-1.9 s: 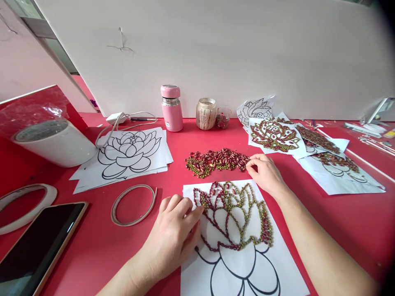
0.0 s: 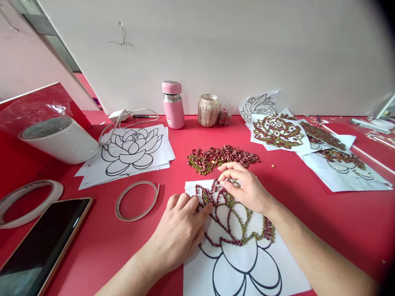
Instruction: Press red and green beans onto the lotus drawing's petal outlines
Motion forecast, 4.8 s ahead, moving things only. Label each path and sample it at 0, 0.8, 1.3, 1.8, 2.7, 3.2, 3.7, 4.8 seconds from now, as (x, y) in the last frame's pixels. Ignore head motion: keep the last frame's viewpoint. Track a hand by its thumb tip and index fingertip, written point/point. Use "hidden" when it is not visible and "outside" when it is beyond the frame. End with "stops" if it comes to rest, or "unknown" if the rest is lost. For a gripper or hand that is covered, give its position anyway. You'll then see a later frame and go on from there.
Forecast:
left hand: (202, 222)/(215, 207) (196, 218)/(210, 206) (196, 214)/(208, 208) (195, 216)/(204, 213) (198, 223)/(211, 213) (209, 225)/(217, 211) (208, 226)/(217, 212) (197, 221)/(206, 216)
right hand: (225, 181)/(221, 182) (252, 164)/(250, 165) (252, 163)/(250, 165) (224, 193)/(223, 197) (221, 197)/(218, 201) (225, 189)/(222, 192) (229, 179)/(227, 182) (253, 158)/(252, 160)

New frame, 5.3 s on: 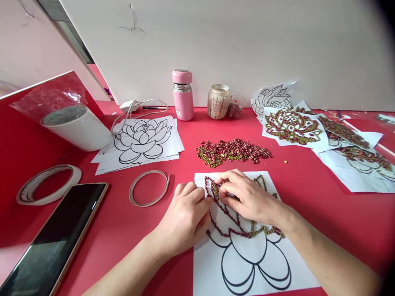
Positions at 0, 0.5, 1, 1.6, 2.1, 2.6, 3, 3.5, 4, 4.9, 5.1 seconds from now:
left hand: (205, 208)/(210, 211) (206, 211)/(212, 212) (209, 216)/(222, 205) (209, 213)/(221, 205) (208, 214)/(222, 206) (205, 210)/(218, 202) (203, 204)/(213, 200) (200, 197)/(206, 197) (204, 199)/(209, 201) (209, 203)/(215, 204) (209, 203)/(216, 204)
right hand: (225, 196)/(224, 201) (225, 196)/(222, 199) (233, 179)/(231, 182) (259, 156)/(257, 156) (261, 158)/(258, 159) (260, 160)/(258, 162) (256, 161)/(255, 160) (257, 157)/(256, 160) (243, 172)/(244, 176) (231, 192)/(226, 193) (227, 194)/(220, 186)

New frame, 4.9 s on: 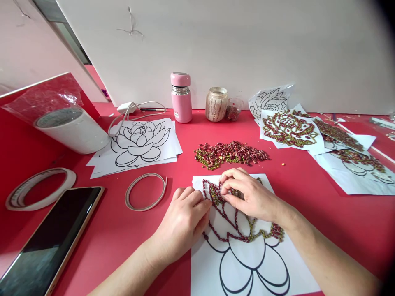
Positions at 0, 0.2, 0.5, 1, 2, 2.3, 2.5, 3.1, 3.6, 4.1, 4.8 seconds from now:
lotus drawing sheet partly outlined with red and green beans: (246, 236) (246, 236) (246, 236) (246, 236) (252, 233) (254, 227) (253, 228) (253, 230) (250, 232) stops
left hand: (207, 207)/(214, 208) (207, 207)/(214, 207) (204, 206)/(212, 206) (215, 236)/(202, 191) (217, 228)/(204, 188) (223, 220)/(206, 191) (221, 219)/(206, 191) (216, 213)/(205, 192) (218, 205)/(205, 190) (212, 202)/(205, 190) (210, 202)/(204, 190)
right hand: (229, 195)/(225, 197) (225, 197)/(218, 190) (232, 183)/(226, 178) (251, 161)/(249, 158) (276, 184)/(265, 172) (268, 174)/(260, 165) (271, 175)/(265, 167) (290, 204)/(280, 187) (263, 168)/(256, 163) (244, 161)/(239, 162) (251, 159)/(248, 159)

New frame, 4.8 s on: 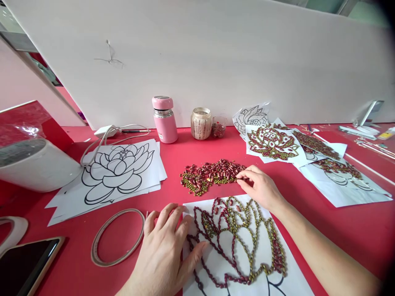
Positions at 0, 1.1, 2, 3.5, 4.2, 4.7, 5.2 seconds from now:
left hand: (199, 242)/(192, 225) (199, 240)/(193, 226) (198, 240)/(193, 226) (228, 281)/(221, 285) (224, 275)/(215, 276) (222, 274)/(216, 275) (222, 270)/(220, 248)
right hand: (241, 180)/(238, 179) (237, 182)/(232, 181) (242, 180)/(238, 181) (224, 232)/(223, 237) (217, 238)/(217, 246) (227, 220)/(223, 221) (228, 217)/(223, 219)

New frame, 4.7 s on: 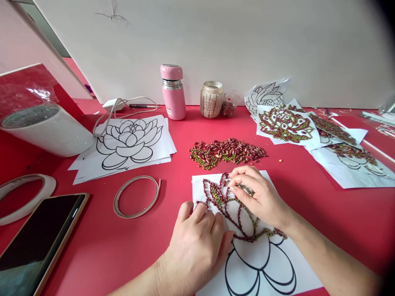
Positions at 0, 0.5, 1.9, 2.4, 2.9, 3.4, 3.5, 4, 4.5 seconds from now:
left hand: (228, 229)/(222, 231) (228, 227)/(226, 211) (226, 233)/(219, 239) (227, 232)/(220, 238) (225, 228)/(221, 232) (228, 228)/(230, 209) (229, 227)/(230, 208) (214, 219)/(225, 201) (203, 197)/(208, 192)
right hand: (235, 188)/(231, 189) (236, 186)/(231, 188) (227, 198)/(227, 203) (229, 200)/(228, 206) (248, 170)/(245, 172) (260, 155)/(256, 154) (258, 156)/(254, 155) (251, 155)/(249, 157) (256, 153)/(254, 156)

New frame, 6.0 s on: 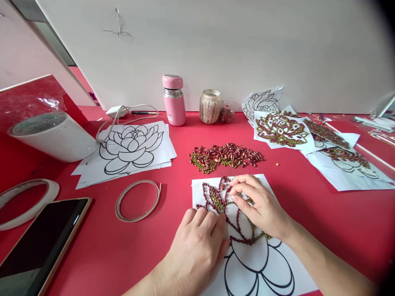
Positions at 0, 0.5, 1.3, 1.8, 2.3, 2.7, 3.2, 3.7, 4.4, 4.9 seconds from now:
left hand: (224, 235)/(228, 223) (228, 237)/(228, 219) (229, 244)/(229, 236) (229, 247)/(226, 244) (229, 247)/(225, 246) (229, 247)/(224, 247) (229, 246)/(225, 244) stops
right hand: (236, 197)/(231, 197) (236, 196)/(232, 198) (249, 176)/(246, 173) (230, 202)/(220, 187) (229, 208)/(214, 191) (229, 206)/(214, 191) (251, 171)/(247, 163) (243, 163)/(242, 166) (241, 164)/(241, 168) (228, 208)/(228, 214)

